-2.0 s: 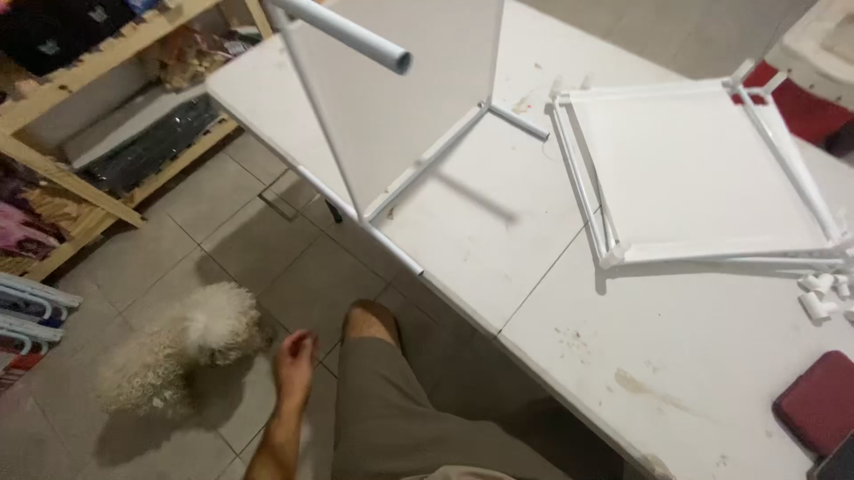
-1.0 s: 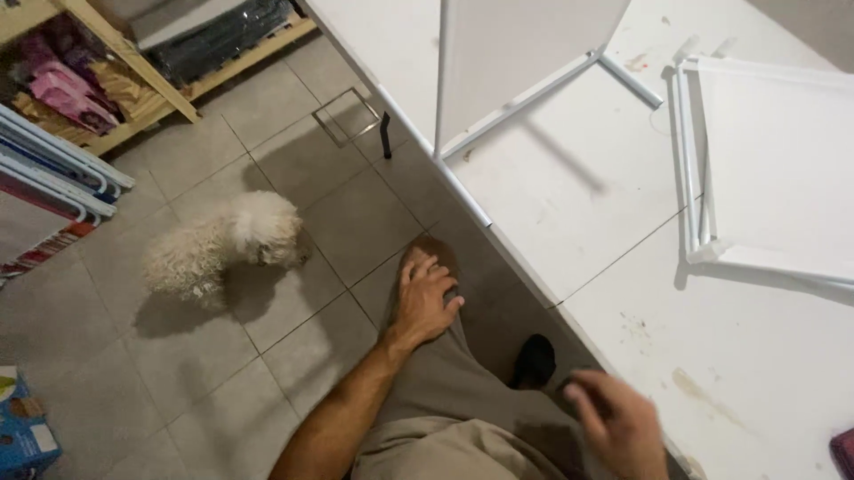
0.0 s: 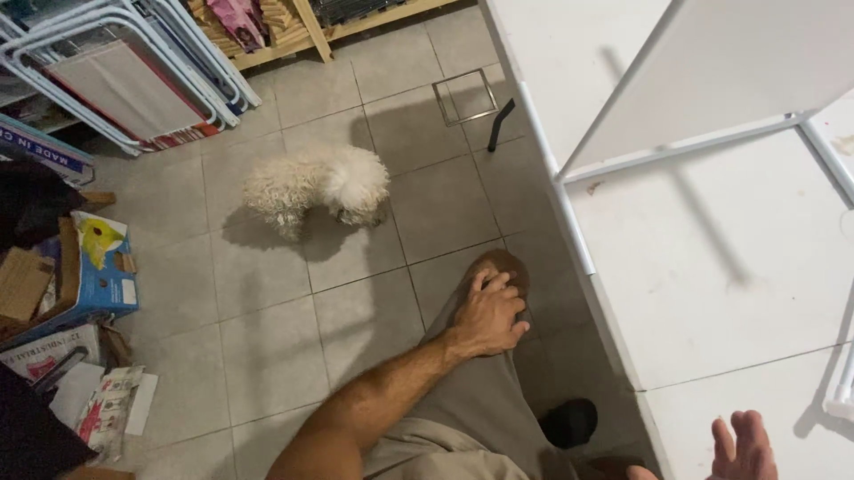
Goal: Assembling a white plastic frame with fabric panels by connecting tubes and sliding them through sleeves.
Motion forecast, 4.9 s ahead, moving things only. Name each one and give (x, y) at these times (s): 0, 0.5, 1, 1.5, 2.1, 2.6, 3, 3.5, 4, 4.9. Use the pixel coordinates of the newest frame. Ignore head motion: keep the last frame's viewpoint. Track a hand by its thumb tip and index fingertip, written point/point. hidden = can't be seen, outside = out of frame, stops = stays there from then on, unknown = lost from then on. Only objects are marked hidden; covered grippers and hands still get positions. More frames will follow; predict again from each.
white fabric panel frame: (734, 67) (734, 67) (734, 67) (789, 36) (833, 71) (826, 60) (823, 151) outside outside (783, 171)
short white tube: (576, 240) (576, 240) (576, 240) (591, 260) (619, 323) (658, 323) (565, 340) (596, 413) outside (582, 380)
short white tube: (830, 163) (830, 163) (830, 163) (842, 172) (789, 176) (665, 287) (543, 346) (593, 353) (773, 420) (567, 353)
short white tube: hidden hidden hidden hidden hidden outside outside outside outside (607, 356)
left hand: (526, 326)/(518, 313) (527, 324)/(515, 308) (498, 184)/(500, 160) (591, 203)/(574, 200) (616, 266)/(607, 237) (593, 115)/(520, 174) outside (671, 407)/(733, 349) (676, 341)/(677, 250) (565, 341)/(592, 335)
right hand: (759, 461)/(754, 425) outside/(748, 433) outside outside (650, 356)/(656, 371) (688, 339)/(682, 327) (577, 366)/(588, 361) (649, 431)/(643, 405) outside (628, 388)/(624, 375)

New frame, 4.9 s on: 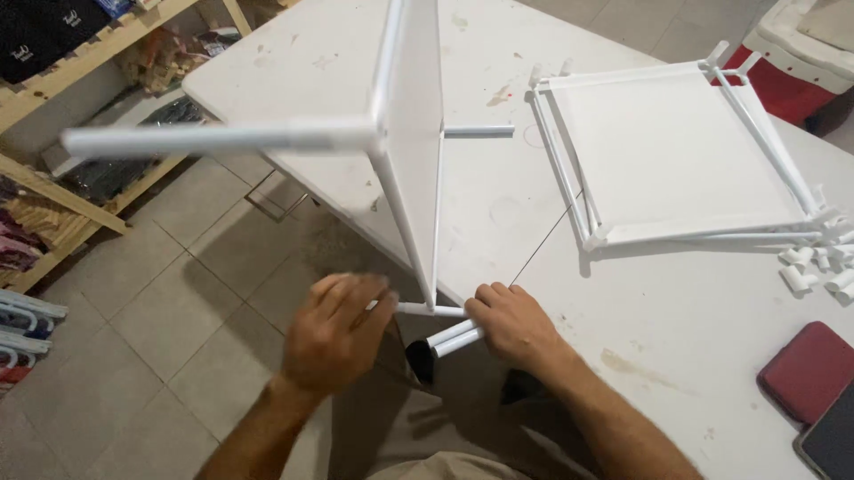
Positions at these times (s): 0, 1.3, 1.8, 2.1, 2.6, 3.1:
white fabric panel frame: (411, 140) (411, 105) (442, 103) (472, 136) (372, 85) (384, 51)
short white tube: (460, 343) (453, 283) (455, 293) (462, 310) (593, 286) (734, 183)
short white tube: (454, 332) (450, 274) (450, 282) (462, 292) (593, 273) (719, 166)
short white tube: (455, 312) (454, 239) (449, 264) (493, 262) (590, 256) (727, 191)
left hand: (380, 319)/(393, 302) (347, 181)/(333, 126) (335, 209)/(338, 227) (414, 274)/(411, 263) (333, 231)/(321, 213) (162, 207)/(209, 194)
right hand: (481, 324)/(474, 317) (477, 255)/(473, 256) (484, 279)/(474, 276) (482, 313)/(473, 285) (585, 279)/(592, 263) (660, 177)/(666, 181)

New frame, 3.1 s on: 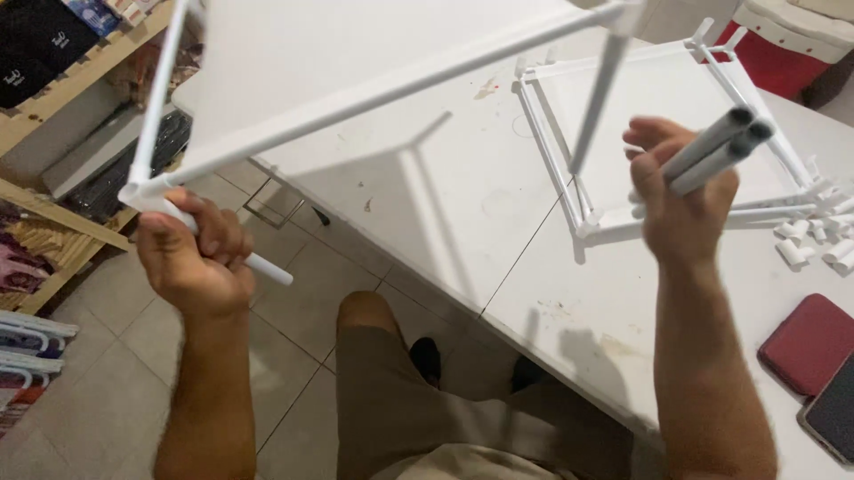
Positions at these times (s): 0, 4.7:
white fabric panel frame: (360, 53) (281, 144)
left hand: (150, 222)/(197, 205) (159, 181)/(170, 169)
right hand: (642, 159)/(648, 163) (599, 385)/(661, 378)

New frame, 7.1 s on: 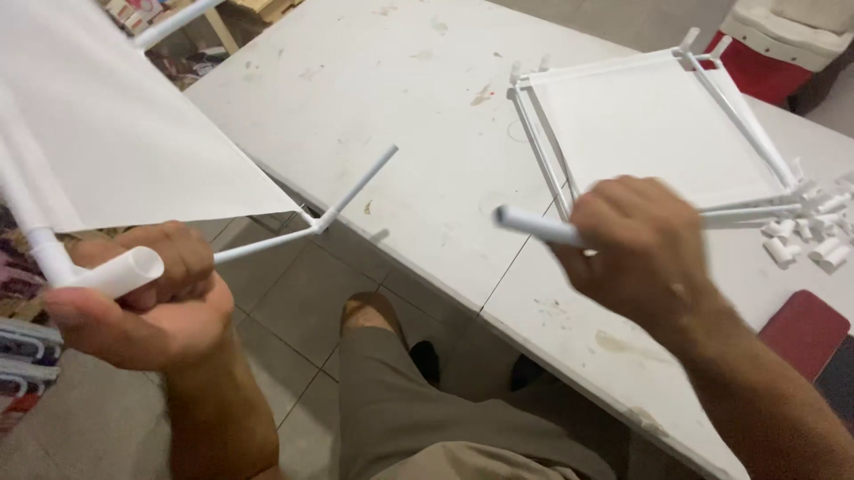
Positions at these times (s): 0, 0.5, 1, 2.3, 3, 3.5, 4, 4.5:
white fabric panel frame: (120, 140) (276, 125) (399, 101) (330, 75) (242, 97) (284, 102) (428, 100) (398, 93)
short white tube: (544, 228) (441, 293) (490, 277) (452, 338) (558, 289) (425, 290) (514, 330) (601, 279)
short white tube: (363, 183) hidden hidden (440, 306) (546, 253) (420, 283) (496, 309) (570, 266)
short white tube: (180, 20) (402, 110) hidden (378, 241) (404, 252) (420, 254) (460, 265) (525, 275)
left hand: (90, 289)/(86, 308) (95, 200)/(151, 153) (420, 305)/(401, 260) (331, 353)/(309, 307) (117, 219)/(133, 237) (73, 177)/(121, 163) (378, 279)/(363, 198) (485, 285)/(477, 248)
right hand: (544, 217)/(585, 245) (463, 294)/(477, 287) (495, 280)/(486, 266) (492, 332)/(475, 292) (575, 249)/(590, 241) (448, 275)/(450, 274) (524, 295)/(487, 268) (545, 292)/(519, 285)

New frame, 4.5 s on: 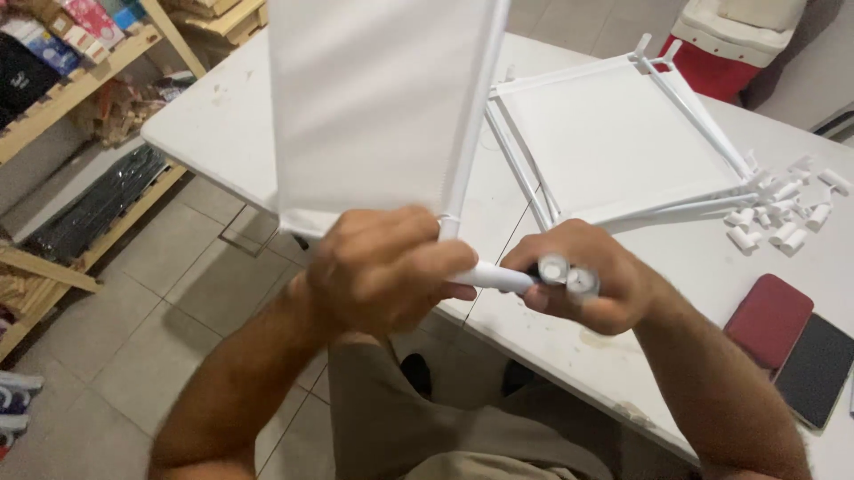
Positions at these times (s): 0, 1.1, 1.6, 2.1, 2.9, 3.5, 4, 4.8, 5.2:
white fabric panel frame: (380, 107) hidden hidden hidden (442, 220) (431, 223) (431, 219) (434, 210) (439, 212)
long thin white rod: hidden hidden hidden hidden (372, 291) (366, 295) (364, 296) (339, 309) (347, 311)
right hand: (530, 296)/(504, 290) outside outside outside (467, 402)/(480, 322) (479, 359)/(496, 361) (481, 369)/(509, 372) (492, 427)/(510, 416) (489, 420)/(506, 415)

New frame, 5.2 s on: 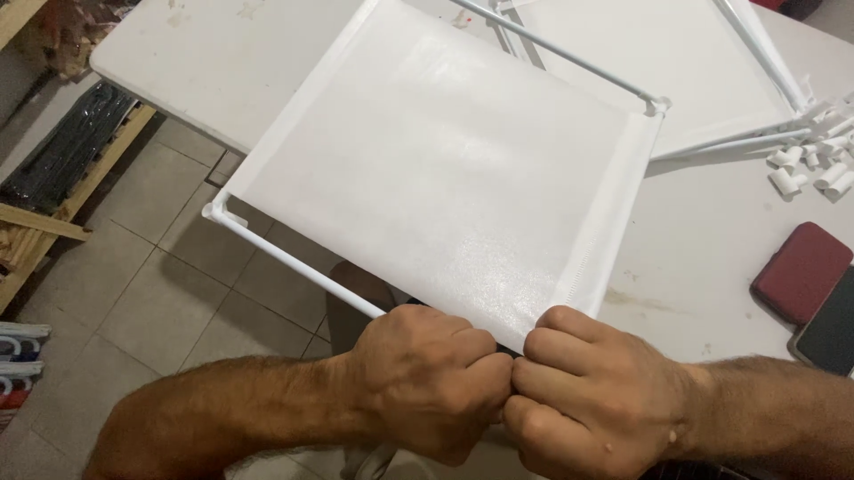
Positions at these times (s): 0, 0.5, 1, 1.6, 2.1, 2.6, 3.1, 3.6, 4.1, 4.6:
white fabric panel frame: (447, 167) (471, 178) (434, 161) (353, 183) (392, 193) (401, 185) (485, 153) (493, 136) (524, 162) (501, 144)
long thin white rod: (340, 291) (358, 287) (342, 281) (294, 286) (315, 305) (318, 303) (374, 283) (533, 254) (592, 275) (621, 248)
left hand: (489, 386)/(465, 393) (500, 400)/(472, 382) (525, 395)/(481, 369) (526, 356)/(482, 351) (487, 385)/(471, 386) (499, 398)/(456, 384) (497, 328)/(524, 321) (529, 266)/(546, 206) (411, 293)/(426, 295) (445, 294)/(460, 301)
right hand: (515, 424)/(531, 410) (497, 403)/(549, 423) (511, 392)/(564, 406) (516, 382)/(547, 340) (513, 395)/(556, 394) (505, 394)/(543, 392) (576, 277)/(595, 282) (650, 221)/(645, 214) (717, 228)/(739, 213) (615, 268)/(559, 278)

